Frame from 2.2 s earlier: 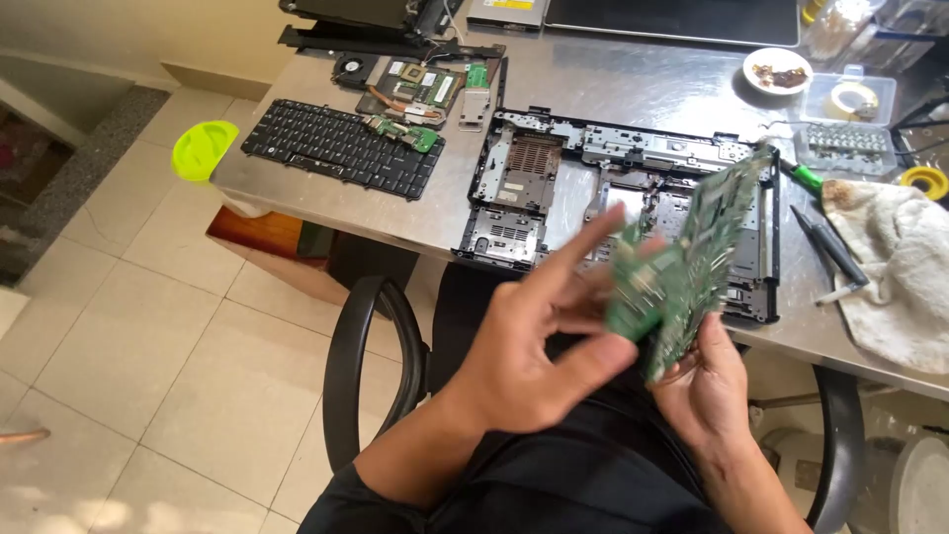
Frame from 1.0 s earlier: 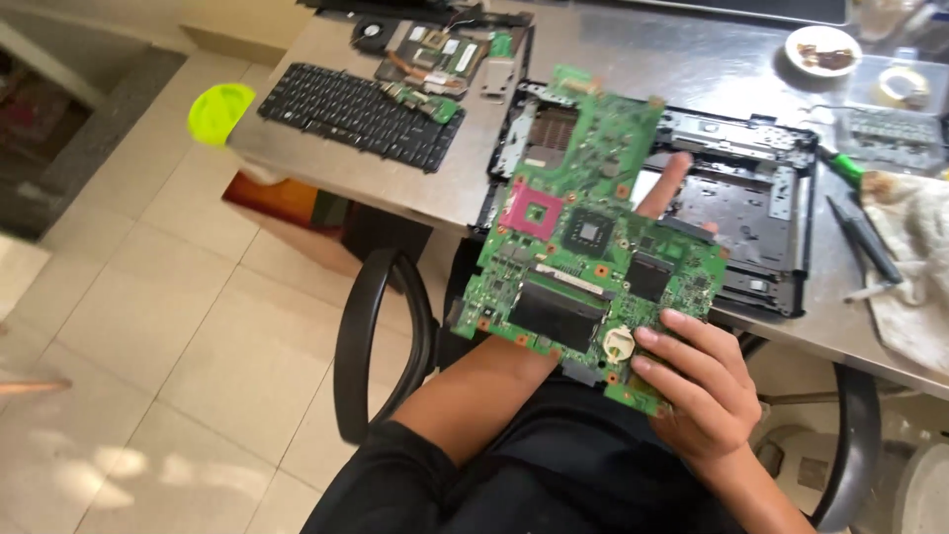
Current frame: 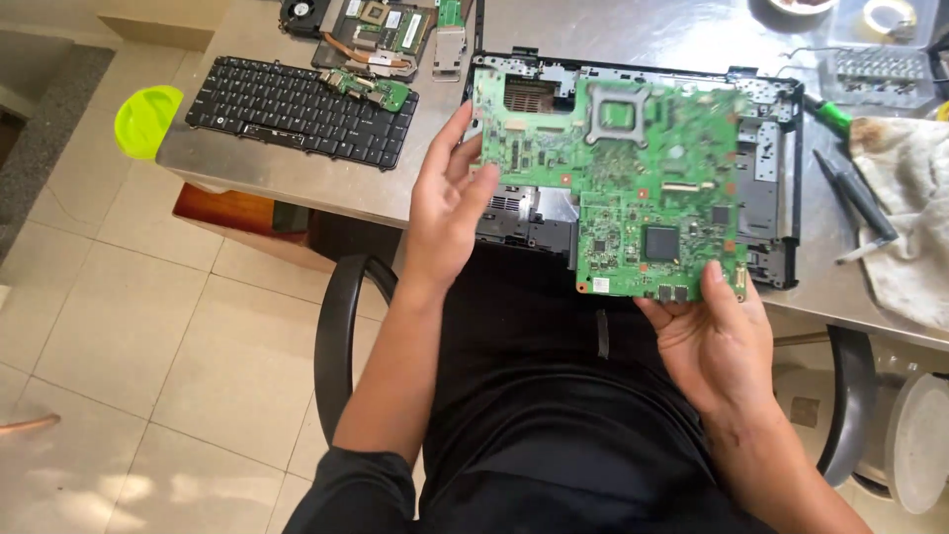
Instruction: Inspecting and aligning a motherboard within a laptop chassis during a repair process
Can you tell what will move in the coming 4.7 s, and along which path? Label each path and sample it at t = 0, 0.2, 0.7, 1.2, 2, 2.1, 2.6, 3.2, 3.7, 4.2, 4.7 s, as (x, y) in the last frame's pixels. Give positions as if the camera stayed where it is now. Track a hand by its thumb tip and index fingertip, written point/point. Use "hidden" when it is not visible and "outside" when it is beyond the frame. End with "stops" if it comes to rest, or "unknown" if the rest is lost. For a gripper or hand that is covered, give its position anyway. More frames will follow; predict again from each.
green laptop motherboard: (635, 187) (613, 169) (583, 172) (590, 179) (580, 172) (582, 167) (581, 159) (580, 173) (578, 165) stops
left hand: (494, 168)/(467, 111) (488, 145)/(460, 88) (468, 148)/(446, 78) (488, 150)/(461, 99) (494, 152)/(465, 104) (495, 148)/(467, 105) (495, 142)/(469, 111) (497, 148)/(473, 126) (497, 139)/(472, 113) (485, 146)/(460, 103) (476, 141)/(467, 115)
right hand: (708, 267)/(697, 238) (680, 256)/(680, 233) (637, 302)/(675, 280) (618, 319)/(690, 274) (609, 282)/(670, 260) (613, 277)/(674, 250) (615, 258)/(669, 241) (620, 288)/(675, 273) (619, 278)/(674, 257) (642, 278)/(682, 242) (638, 260)/(676, 224)

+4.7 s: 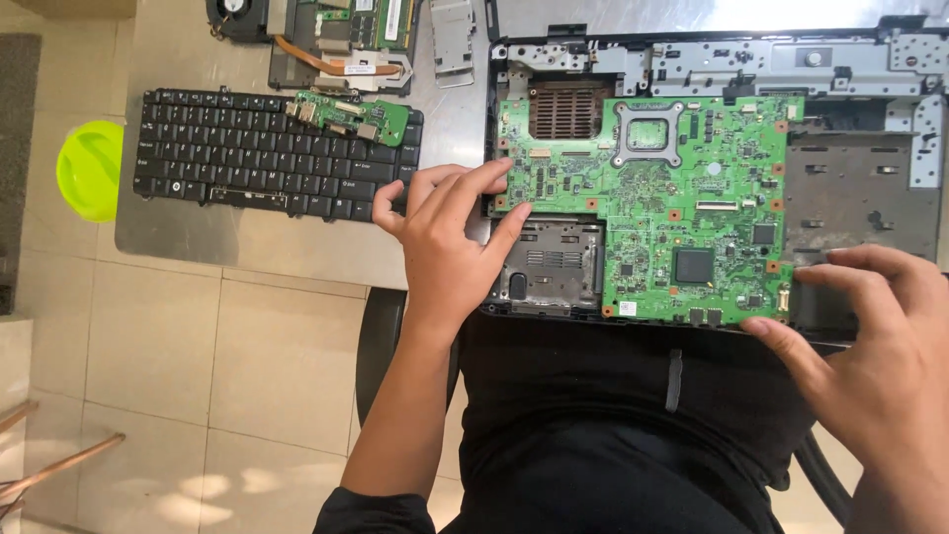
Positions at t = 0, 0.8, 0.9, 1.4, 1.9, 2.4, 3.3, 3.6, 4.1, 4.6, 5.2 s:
grey precision screwdriver: outside outside outside outside outside outside outside outside outside (921, 215) (821, 229)
left hand: (524, 199)/(509, 169) (538, 188)/(526, 170) (541, 190)/(530, 172) (555, 203)/(539, 183) (556, 206)/(540, 185) (680, 242)/(682, 141) (691, 263)/(699, 138) (689, 264)/(707, 138) (661, 242)/(662, 151) (593, 224)/(578, 115) (620, 210)/(589, 120)
right hand: (754, 320)/(809, 272) (745, 332)/(799, 261) (747, 329)/(809, 258) (754, 330)/(807, 264) (753, 332)/(805, 264) (755, 326)/(800, 259) (751, 319)/(805, 253) (820, 318)/(892, 235) outside (940, 219)/(935, 191) (871, 197)/(853, 187)

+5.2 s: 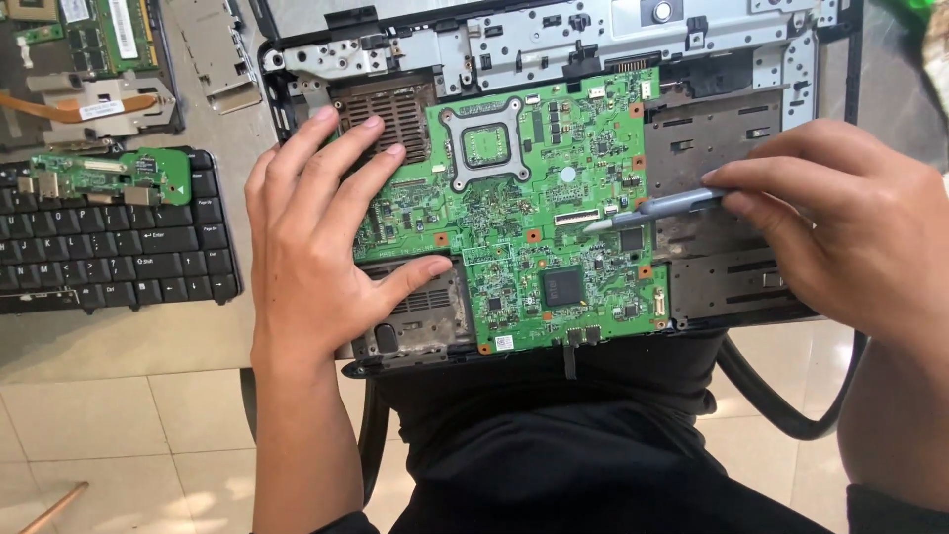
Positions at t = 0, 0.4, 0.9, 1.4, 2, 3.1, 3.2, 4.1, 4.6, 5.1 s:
grey precision screwdriver: (700, 199) (710, 199) (712, 200) (737, 194) (734, 189) (726, 184) (721, 175) (657, 221) (617, 229) (791, 90)
left hand: (455, 265)/(398, 150) (447, 261)/(397, 148) (446, 261)/(398, 147) (447, 258)/(398, 149) (448, 258)/(400, 153) (438, 259)/(380, 142) (439, 261)/(380, 146) (441, 275)/(376, 160) (446, 269)/(387, 159) (438, 268)/(391, 154)
right hand: (734, 187)/(716, 174) (745, 194)/(730, 180) (750, 189)/(736, 179) (788, 186)/(772, 162) (790, 185)/(776, 154) (779, 174)/(770, 148) (782, 160)/(769, 136) (703, 238)/(694, 195) (655, 243)/(660, 228) (825, 114)/(870, 92)

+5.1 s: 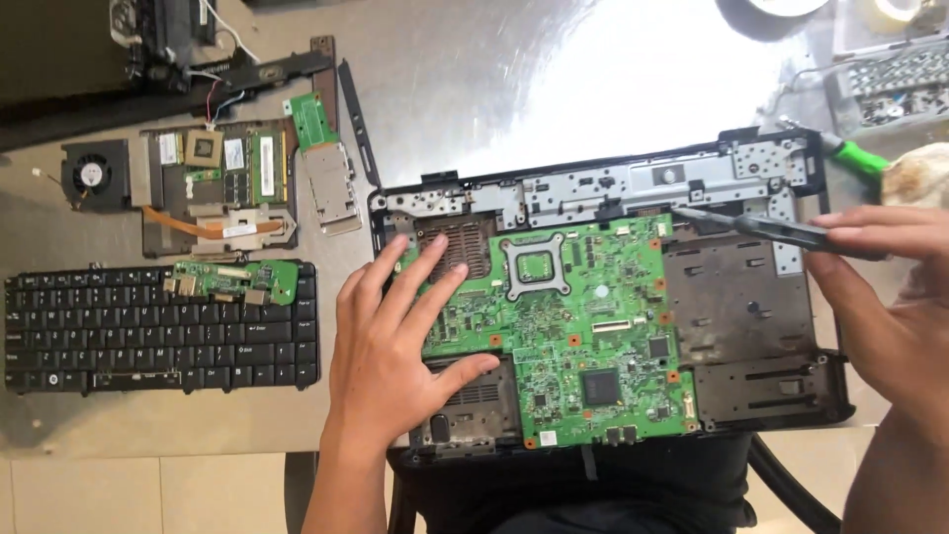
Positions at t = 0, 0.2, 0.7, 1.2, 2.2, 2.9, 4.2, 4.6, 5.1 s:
grey precision screwdriver: (778, 230) (763, 211) (744, 187) (784, 164) hidden hidden (733, 252) (722, 254) (731, 248)
left hand: (500, 362)/(466, 269) (505, 357)/(467, 270) (516, 336)/(475, 249) (596, 366)/(567, 247) (440, 359)/(387, 241) (483, 368)/(437, 272) (509, 357)/(461, 282) stops
right hand: (809, 248)/(840, 235) (794, 220)/(783, 180) (773, 196)/(766, 164) (796, 171)/(803, 151) unknown

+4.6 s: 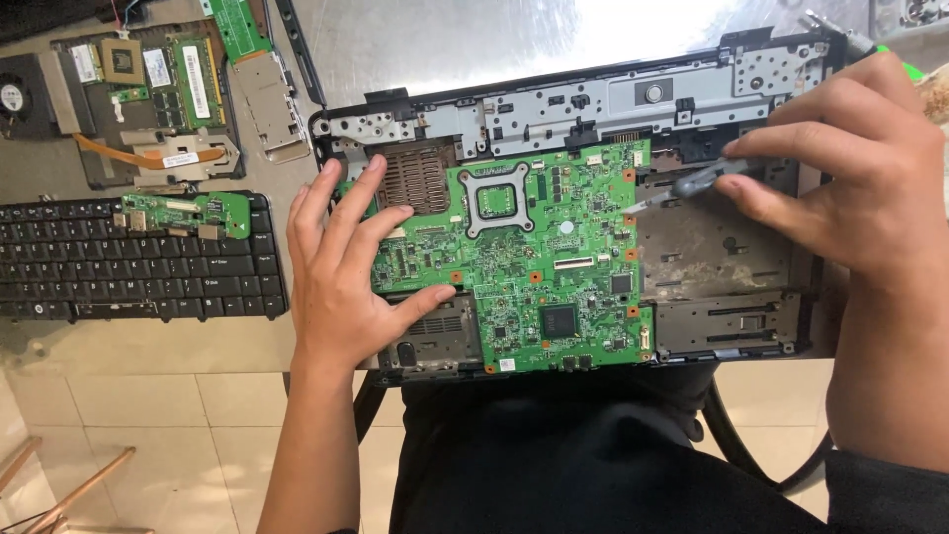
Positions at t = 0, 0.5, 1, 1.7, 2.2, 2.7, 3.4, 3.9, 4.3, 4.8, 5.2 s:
grey precision screwdriver: (709, 177) (719, 170) (725, 170) (717, 197) (719, 189) (722, 176) (745, 221) (726, 245) (886, 232) outside (892, 216)
left hand: (458, 286)/(411, 212) (456, 287)/(411, 213) (457, 286)/(410, 214) (454, 288)/(408, 215) (455, 286)/(409, 214) (455, 287)/(409, 215) (454, 292)/(409, 214) (454, 298)/(410, 219) (454, 310)/(411, 227) stops
right hand: (716, 178)/(734, 147) (723, 176)/(749, 140) (724, 174)/(746, 153) (717, 206)/(728, 174) (720, 199)/(729, 167) (719, 196)/(730, 162) (754, 234)/(767, 203) (737, 260)/(744, 238) (916, 246)/(920, 216) outside (910, 242)/(915, 211)

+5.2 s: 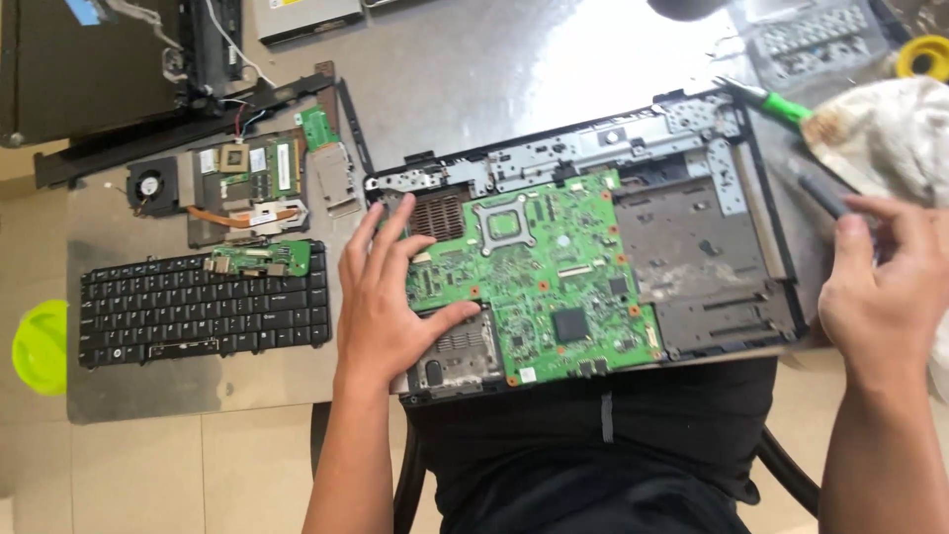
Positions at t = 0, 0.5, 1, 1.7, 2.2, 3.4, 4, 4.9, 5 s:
green laptop motherboard: (535, 277) (535, 277) (534, 269) (606, 285) (655, 330) (761, 436) (683, 428) (667, 506) (668, 507)
grey precision screwdriver: (833, 205) (802, 208) (802, 208) (802, 208) (802, 208) (802, 208) (802, 208) (781, 331) (778, 344)
left hand: (480, 307)/(436, 243) (478, 302)/(435, 238) (472, 298)/(426, 232) (501, 366)/(375, 261) (456, 390)/(439, 305) (483, 501)/(504, 477) (536, 426)/(518, 365) (571, 440)/(564, 352) (570, 440)/(560, 353)
right hand: (854, 219)/(848, 197) (642, 314)/(644, 233) (629, 327)/(628, 260) (733, 297)/(738, 244) (757, 357)/(771, 308) (836, 427)/(852, 407) (786, 444)/(800, 412) unknown

